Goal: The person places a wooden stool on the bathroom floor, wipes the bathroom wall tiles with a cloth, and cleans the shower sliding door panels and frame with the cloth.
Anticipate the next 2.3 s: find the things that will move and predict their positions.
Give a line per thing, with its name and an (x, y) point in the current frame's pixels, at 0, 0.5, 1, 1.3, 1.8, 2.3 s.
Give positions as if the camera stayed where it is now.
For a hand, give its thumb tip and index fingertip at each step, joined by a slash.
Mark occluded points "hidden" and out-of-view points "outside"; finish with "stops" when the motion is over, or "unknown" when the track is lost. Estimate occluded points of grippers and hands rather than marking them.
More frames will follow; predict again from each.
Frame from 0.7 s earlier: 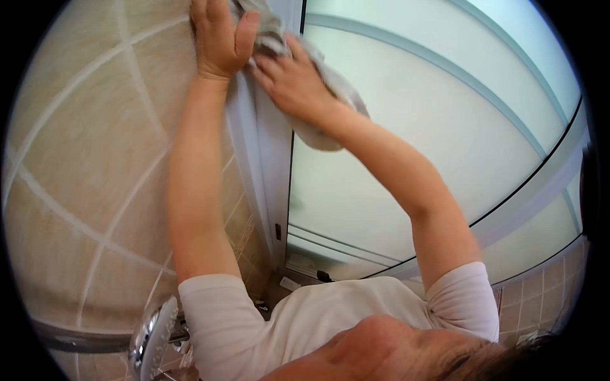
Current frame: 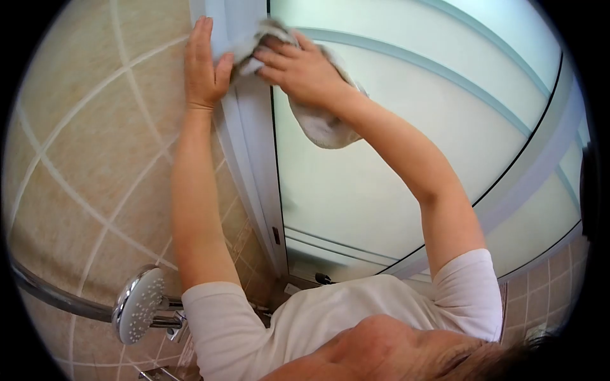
light grey cleaning cloth: (310, 90) (462, 100) (499, 157) (478, 182) (383, 106) (407, 123)
left hand: (230, 52)/(210, 20) (220, 50)/(210, 20) (223, 47)/(217, 16) (230, 45)/(219, 15) (241, 74)/(226, 46) (239, 78)/(224, 50)
right hand: (278, 76)/(265, 69) (461, 82)/(458, 60) (483, 156)/(494, 138) (464, 177)/(467, 165) (382, 112)/(378, 96) (414, 73)/(404, 42)

